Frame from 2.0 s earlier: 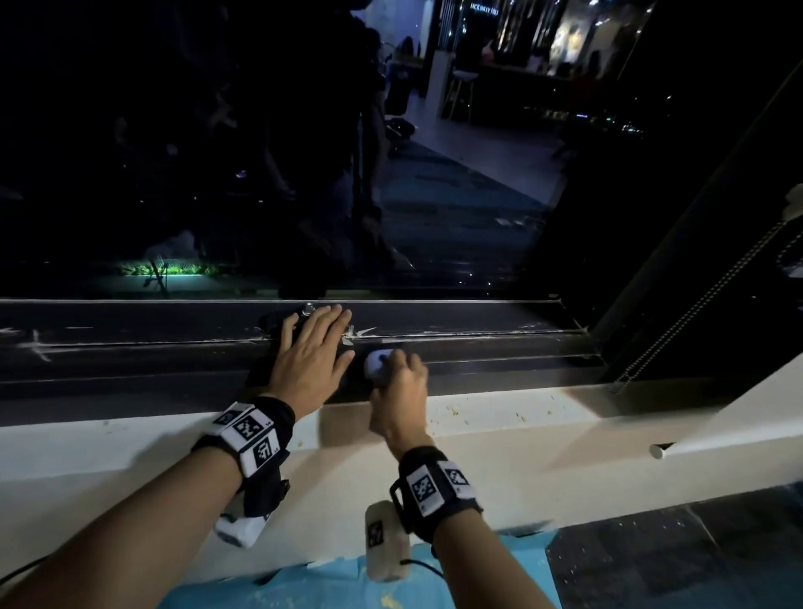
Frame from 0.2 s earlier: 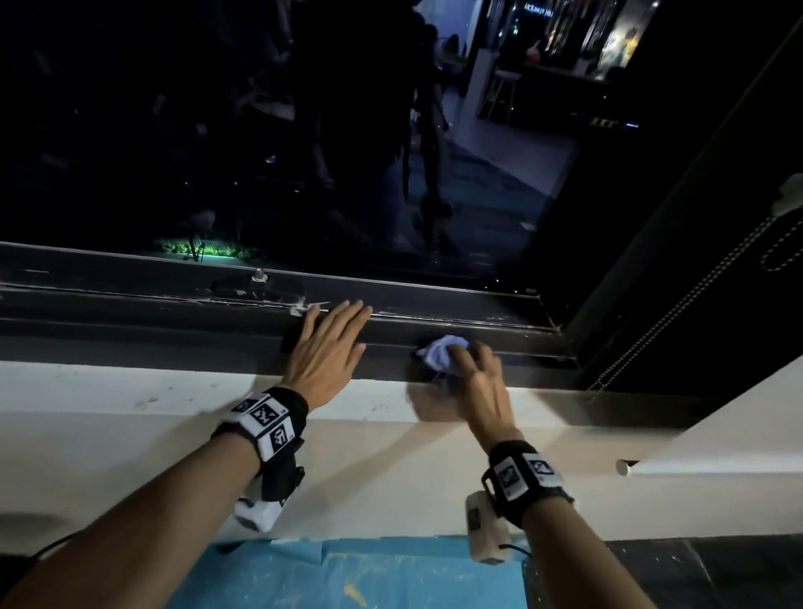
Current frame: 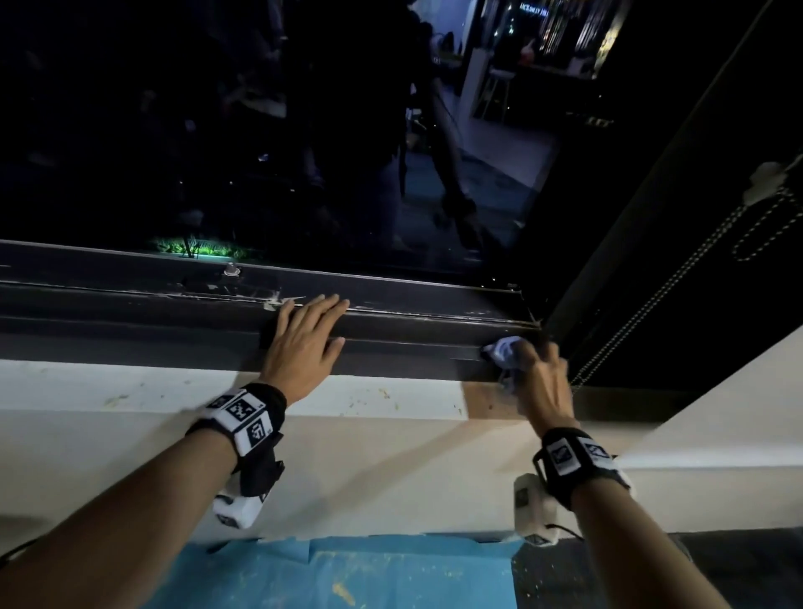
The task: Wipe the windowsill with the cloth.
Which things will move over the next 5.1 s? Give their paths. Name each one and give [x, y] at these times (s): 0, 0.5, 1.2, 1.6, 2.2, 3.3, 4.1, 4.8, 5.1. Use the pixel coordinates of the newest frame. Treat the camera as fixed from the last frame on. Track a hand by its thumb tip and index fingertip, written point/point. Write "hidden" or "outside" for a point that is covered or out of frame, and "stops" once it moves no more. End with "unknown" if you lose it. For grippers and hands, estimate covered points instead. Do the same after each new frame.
light blue cloth: [506, 358] [470, 357] [424, 357] [543, 401] [548, 406] [459, 404] [481, 390] [349, 402] [302, 399]
left hand: [340, 338]/[343, 302] [337, 334]/[343, 297] [342, 337]/[343, 297] [341, 335]/[345, 295] [343, 336]/[345, 297] [341, 339]/[345, 298] [339, 332]/[345, 311] [339, 394]/[345, 375] [317, 381]/[315, 369]
right hand: [514, 369]/[508, 348] [488, 365]/[479, 347] [437, 377]/[423, 354] [552, 408]/[557, 390] [547, 409]/[552, 407] [468, 414]/[459, 389] [482, 411]/[487, 389] [353, 393]/[347, 374] [334, 389]/[313, 364]

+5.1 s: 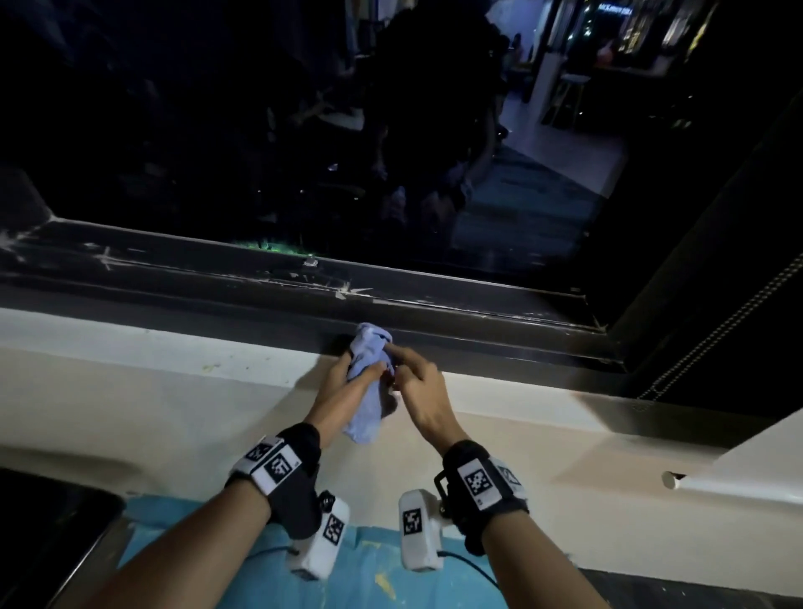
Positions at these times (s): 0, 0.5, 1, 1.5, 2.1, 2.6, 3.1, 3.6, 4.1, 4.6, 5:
light blue cloth: [368, 379] [179, 358] outside [70, 325] [96, 323] [70, 313] [86, 324] [180, 336] [171, 330] [167, 329] [265, 349]
left hand: [381, 364]/[380, 354] [189, 341]/[190, 347] outside [66, 324]/[73, 318] [98, 342]/[98, 327] [87, 321]/[71, 314] [80, 317]/[90, 315] [180, 352]/[188, 337] [187, 350]/[177, 330] [177, 343]/[176, 325] [268, 373]/[274, 351]
right hand: [397, 373]/[379, 349] [295, 369]/[280, 347] [256, 384]/[261, 373] [258, 381]/[262, 370] [251, 377]/[260, 372] [239, 370]/[258, 371] [254, 376]/[261, 366] [299, 377]/[284, 355] [342, 390]/[343, 380] stops

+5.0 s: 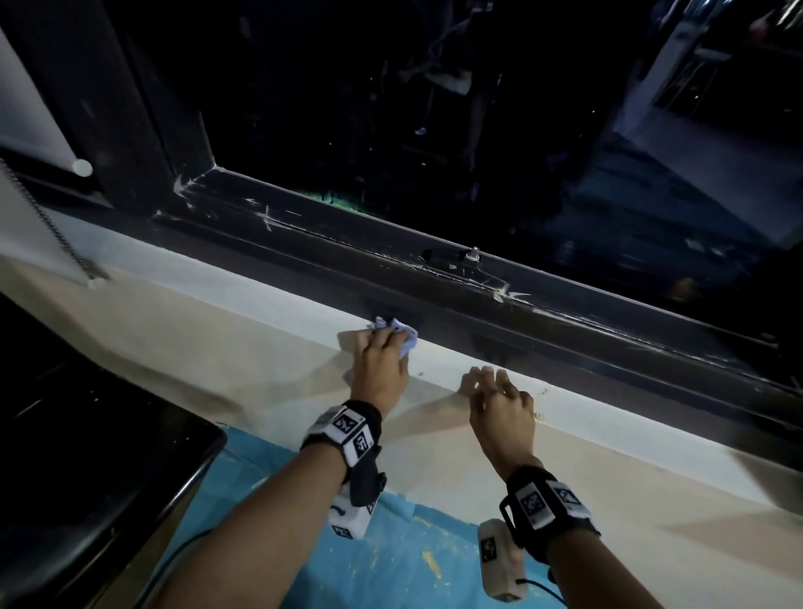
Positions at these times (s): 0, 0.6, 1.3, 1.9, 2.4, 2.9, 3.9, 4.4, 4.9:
light blue cloth: [399, 335] [410, 338] [416, 339] [478, 356] [543, 406] [640, 436] [609, 413] [522, 417] [534, 385]
left hand: [400, 361]/[407, 338] [414, 367]/[408, 336] [414, 366]/[414, 335] [467, 370]/[470, 351] [531, 405]/[551, 401] [566, 428]/[570, 388] [436, 401]/[450, 355] [419, 380]/[440, 350] [366, 360]/[362, 325]
right hand: [479, 402]/[477, 380] [591, 428]/[591, 412] [593, 433]/[594, 420] [593, 433]/[593, 415] [608, 425]/[595, 409] [647, 421]/[646, 414] [606, 420]/[623, 409] [524, 409]/[519, 391] [507, 408]/[517, 402]

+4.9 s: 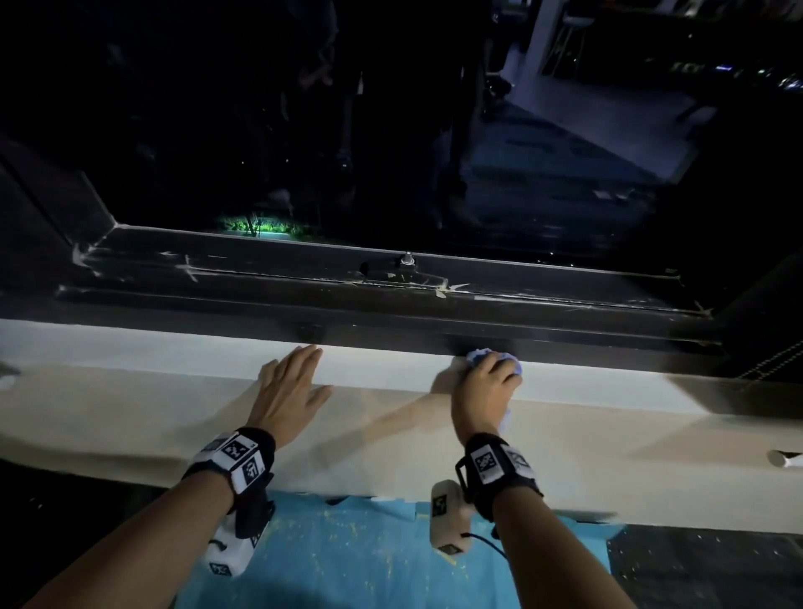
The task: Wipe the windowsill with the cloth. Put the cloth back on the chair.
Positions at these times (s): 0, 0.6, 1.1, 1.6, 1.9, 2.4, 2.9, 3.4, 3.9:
light blue cloth: [493, 365] [485, 363] [375, 365] [251, 396] [283, 400] [319, 435] [142, 488] [49, 526] [93, 547]
left hand: [330, 386]/[318, 351] [318, 387]/[319, 353] [294, 380]/[305, 348] [213, 393]/[226, 358] [268, 383]/[281, 376] [302, 423]/[307, 414] [109, 477]/[122, 470] [38, 517]/[27, 531] [80, 552]/[79, 546]
right hand: [474, 393]/[482, 385] [475, 382]/[496, 362] [351, 389]/[372, 368] [255, 432]/[244, 390] [283, 413]/[286, 367] [340, 445]/[342, 412] [176, 488]/[179, 469] [90, 517]/[83, 513] [117, 538]/[106, 540]

